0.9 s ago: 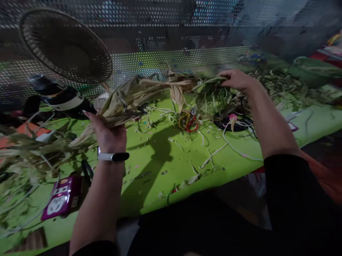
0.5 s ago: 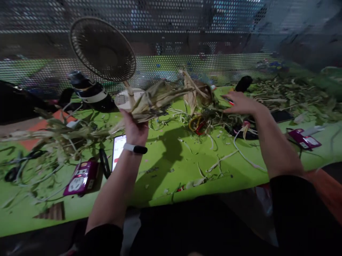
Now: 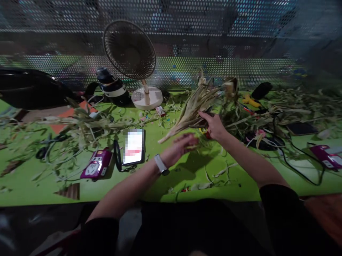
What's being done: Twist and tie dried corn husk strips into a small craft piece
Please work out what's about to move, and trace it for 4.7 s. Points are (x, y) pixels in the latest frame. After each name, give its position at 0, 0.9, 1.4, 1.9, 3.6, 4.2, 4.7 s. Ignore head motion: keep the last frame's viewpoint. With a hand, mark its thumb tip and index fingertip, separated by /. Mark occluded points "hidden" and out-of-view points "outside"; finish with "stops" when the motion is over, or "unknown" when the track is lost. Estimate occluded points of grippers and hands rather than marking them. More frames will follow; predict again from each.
bunch of dried corn husks: (197, 107) (201, 104) (221, 107) (216, 101) (223, 100) (222, 103) (214, 102)
left hand: (194, 134)/(196, 133) (185, 106)/(189, 112) (232, 136)/(231, 142) (217, 119)/(221, 125) (190, 108)/(192, 110) (196, 109)/(194, 112) (201, 114)/(201, 116)
right hand: (198, 112)/(200, 113) (205, 114)/(205, 114) (215, 110)/(217, 115) (213, 106)/(212, 111) (227, 104)/(219, 106) (230, 102)/(220, 103) (219, 104)/(221, 105)

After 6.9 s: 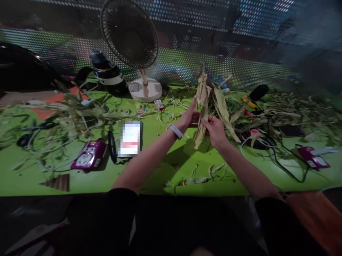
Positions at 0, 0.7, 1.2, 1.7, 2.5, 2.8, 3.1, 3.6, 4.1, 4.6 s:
broad corn husk leaf: (201, 128) (181, 141) (173, 144) (174, 132) (178, 122) (175, 119) (177, 116) (182, 118) (178, 132) (177, 137)
right hand: (200, 120)/(205, 122) (182, 122)/(187, 122) (188, 113)/(194, 111) (173, 137)/(174, 135) (180, 128)/(181, 123) (181, 122)/(186, 120) (176, 125)/(178, 127) (179, 123)/(182, 128) (177, 130)/(180, 135) (174, 134)/(180, 138)

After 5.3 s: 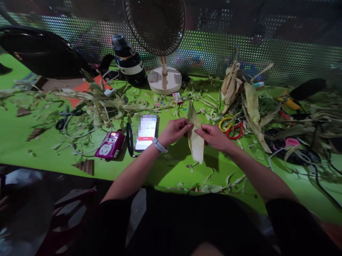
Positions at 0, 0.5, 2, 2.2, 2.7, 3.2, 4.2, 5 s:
broad corn husk leaf: (195, 134) (196, 133) (201, 122) (203, 123) (199, 128) (198, 127) (199, 131) (201, 125)
left hand: (195, 126)/(187, 130) (189, 131)/(192, 121) (194, 129)/(196, 122) (194, 125)/(193, 127) (199, 136)/(197, 138) (198, 134)/(194, 137) (192, 137)/(193, 136) (193, 133)/(194, 134)
right hand: (194, 131)/(197, 136) (197, 131)/(207, 137) (200, 125)/(201, 127) (199, 127)/(199, 126) (198, 135)/(196, 133) (196, 136)/(201, 139) (199, 135)/(199, 135) (200, 131)/(202, 134)

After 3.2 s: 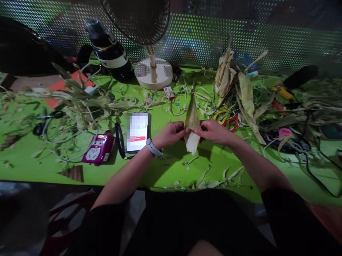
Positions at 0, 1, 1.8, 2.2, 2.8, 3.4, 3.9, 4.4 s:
broad corn husk leaf: (192, 124) (192, 128) (193, 122) (192, 127) (260, 83) (204, 148) stops
narrow corn husk strip: hidden hidden hidden hidden hidden (192, 127) (200, 116) (202, 119)
right hand: (191, 133)/(196, 135) (194, 132)/(194, 131) (194, 127)/(197, 130) (194, 131)/(195, 131) (240, 94)/(239, 98) (190, 128)/(193, 128) (194, 119)/(195, 118) (200, 112)/(200, 120)

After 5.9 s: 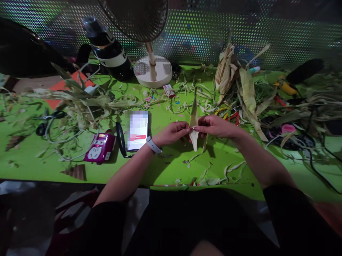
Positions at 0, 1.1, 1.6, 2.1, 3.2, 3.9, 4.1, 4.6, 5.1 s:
narrow corn husk strip: (194, 124) (193, 122) (193, 123) (193, 121) (196, 126) (198, 131) (197, 130) (194, 126) (192, 122)
left hand: (195, 130)/(189, 135) (188, 132)/(188, 132) (189, 130)/(188, 130) (193, 126)/(189, 131) (192, 133)/(188, 137) (192, 138)/(189, 142) (192, 138)/(189, 140) (189, 129)/(187, 134) (189, 125)/(187, 132)
right hand: (193, 132)/(196, 132) (194, 129)/(196, 131) (194, 128)/(195, 128) (192, 127)/(197, 129) (195, 135)/(197, 138) (197, 138)/(198, 142) (196, 136)/(199, 140) (195, 128)/(198, 132) (190, 122)/(195, 126)

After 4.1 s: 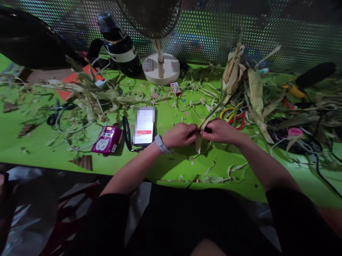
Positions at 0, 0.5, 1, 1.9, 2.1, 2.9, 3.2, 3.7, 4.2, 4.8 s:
broad corn husk leaf: (209, 145) (209, 145) (209, 145) (209, 145) (217, 127) (204, 122) (205, 122) (203, 123) (200, 128) (247, 98)
narrow corn husk strip: (202, 128) (199, 123) (198, 120) (195, 127) stops
left hand: (197, 135)/(194, 137) (195, 126)/(193, 131) (195, 123)/(192, 129) (183, 116)/(180, 116) (181, 110)/(177, 113) (201, 126)/(196, 129) (201, 127)/(196, 132) (200, 129)/(194, 134) (196, 127)/(193, 131) (160, 91)/(161, 98)
right hand: (201, 134)/(204, 138) (201, 126)/(203, 130) (197, 120)/(200, 124) (201, 121)/(210, 122) (211, 124)/(220, 126) (199, 128)/(204, 130) (199, 131)/(205, 134) (199, 131)/(202, 134) (200, 127)/(204, 132) (244, 95)/(243, 99)

